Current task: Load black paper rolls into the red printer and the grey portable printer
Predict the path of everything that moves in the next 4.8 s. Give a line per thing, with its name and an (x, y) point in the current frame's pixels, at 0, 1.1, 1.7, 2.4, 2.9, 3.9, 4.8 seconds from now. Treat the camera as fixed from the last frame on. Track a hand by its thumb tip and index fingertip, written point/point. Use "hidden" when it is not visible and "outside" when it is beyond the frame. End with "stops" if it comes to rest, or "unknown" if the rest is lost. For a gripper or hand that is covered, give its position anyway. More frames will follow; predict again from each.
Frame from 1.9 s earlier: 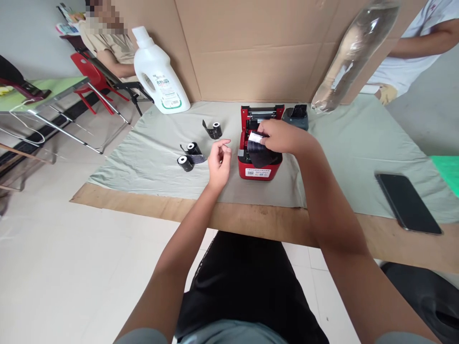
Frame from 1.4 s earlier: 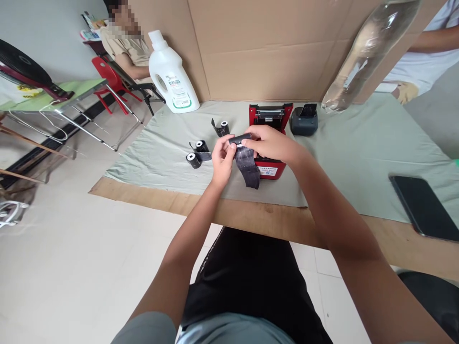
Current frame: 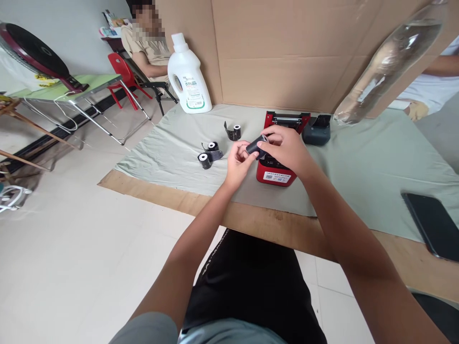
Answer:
black paper roll: (255, 145) (221, 144) stops
black paper roll: (235, 133) (235, 133) (235, 123) (283, 145) (282, 148) hidden hidden
left hand: (260, 153)/(249, 147) (253, 153)/(247, 153) (251, 152)/(246, 152) (274, 179)/(273, 175) (270, 176)/(273, 177) (273, 177)/(282, 169) (280, 183)/(289, 168)
right hand: (259, 146)/(259, 140) (228, 123)/(233, 117) (237, 129)/(236, 120) (288, 143)/(286, 140) (289, 148)/(281, 145) unknown

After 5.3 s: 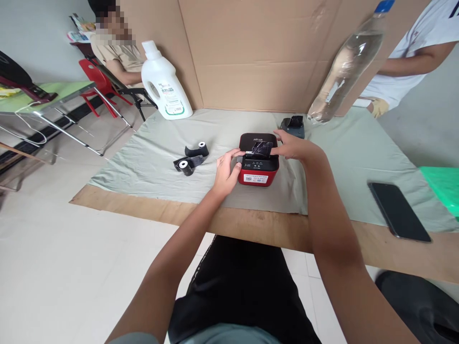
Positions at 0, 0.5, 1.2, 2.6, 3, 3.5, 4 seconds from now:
red printer: (258, 162) (257, 155) (253, 124) stops
grey portable printer: (293, 127) (293, 127) (293, 127) (265, 169) stops
left hand: (240, 161)/(240, 150) (256, 163)/(242, 137) (254, 127)/(241, 110) (247, 181)/(257, 164) (246, 179)/(257, 166) (261, 175)/(254, 164) (260, 176)/(255, 164)
right hand: (264, 153)/(268, 134) (255, 168)/(265, 138) (251, 133)/(256, 111) (254, 181)/(278, 162) (254, 181)/(278, 163) (282, 151)/(276, 145) unknown

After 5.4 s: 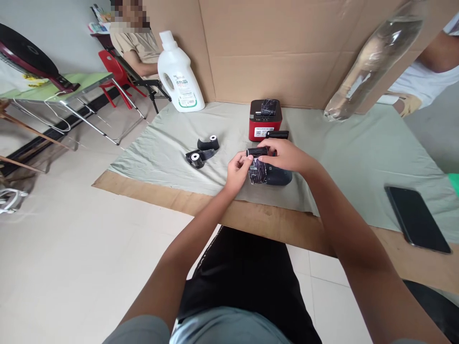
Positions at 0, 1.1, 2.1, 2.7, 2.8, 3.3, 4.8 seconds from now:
black paper roll: (212, 142) (212, 145) (276, 151) (274, 152) (274, 153) (272, 155) hidden
thin black paper roll: (257, 152) (227, 139) stops
left hand: (253, 155)/(253, 156) (262, 173)/(264, 172) (269, 173)/(272, 166) (271, 181)/(276, 174) (271, 178)/(276, 175) (270, 175)/(277, 174) (268, 171)/(266, 144)
right hand: (259, 158)/(258, 154) (214, 142)/(214, 140) (281, 152)/(278, 151) (278, 157)/(271, 153) (278, 157)/(270, 153) (276, 158)/(273, 154) (280, 157)/(281, 151)

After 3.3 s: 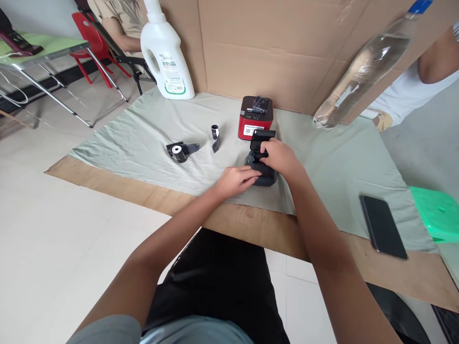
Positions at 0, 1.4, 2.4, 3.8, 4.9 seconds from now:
red printer: (256, 117) (256, 117) (256, 117) (258, 130) (255, 157)
grey portable printer: (263, 169) (263, 168) (263, 161) (305, 132) (305, 132)
left hand: (256, 176)/(262, 176) (254, 172)/(254, 144) (248, 175)/(248, 159) (237, 141)/(242, 119) (231, 155)/(239, 146)
right hand: (264, 160)/(261, 155) (268, 159)/(269, 153) (254, 172)/(282, 149) (253, 148)/(278, 118) (262, 169)/(272, 149)

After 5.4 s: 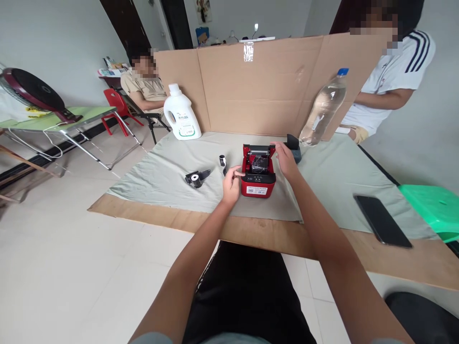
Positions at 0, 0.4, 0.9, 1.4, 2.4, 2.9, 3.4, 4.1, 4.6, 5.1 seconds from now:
black paper roll: hidden hidden (265, 165) (265, 165) hidden hidden hidden (262, 159) (245, 160) (232, 147)
left hand: (238, 175)/(241, 169) (248, 174)/(255, 170) (250, 160)/(254, 160) (255, 162)/(253, 166) (254, 167)/(255, 167) (250, 170)/(254, 168) (243, 169)/(246, 168) (232, 169)/(242, 168) (234, 155)/(238, 156) (233, 155)/(232, 142)
right hand: (276, 145)/(268, 146) (275, 135)/(271, 134) (295, 126)/(289, 126) (279, 147)/(276, 152) (260, 174)/(257, 174) (261, 173)/(258, 173) (263, 168)/(257, 170) (257, 164)/(252, 163) (245, 163)/(242, 158) (242, 151)/(241, 143)

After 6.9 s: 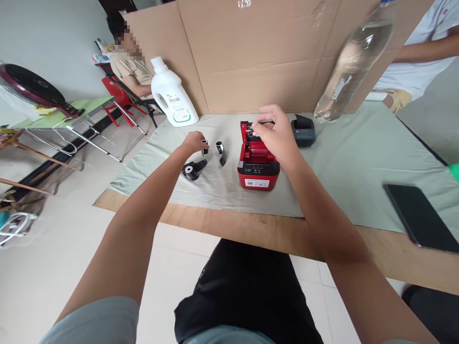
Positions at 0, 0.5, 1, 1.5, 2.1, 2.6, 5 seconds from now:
black paper roll: (191, 173) (191, 173) (191, 172) (196, 158) (242, 150) (244, 147) hidden
left hand: (208, 149)/(205, 143) (199, 142)/(191, 141) (197, 172)/(189, 173) (203, 160)/(191, 139) (249, 154)/(243, 139) (244, 153)/(243, 150) (236, 151)/(241, 144)
right hand: (250, 123)/(254, 106) (254, 122)/(257, 106) (258, 120)/(258, 106) (243, 127)/(245, 128) (254, 152)/(247, 148) (249, 151)/(242, 148) unknown

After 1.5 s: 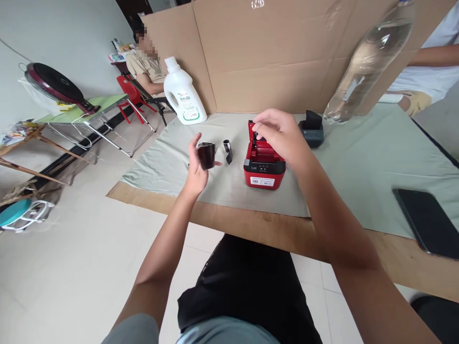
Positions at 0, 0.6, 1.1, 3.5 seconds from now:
black paper roll: (207, 155) (250, 149) (253, 146) hidden
left hand: (212, 157)/(201, 137) (257, 153)/(251, 139) (251, 152)/(250, 150) (243, 150)/(249, 144)
right hand: (252, 127)/(253, 128) (261, 152)/(255, 148) (256, 151)/(250, 148) unknown

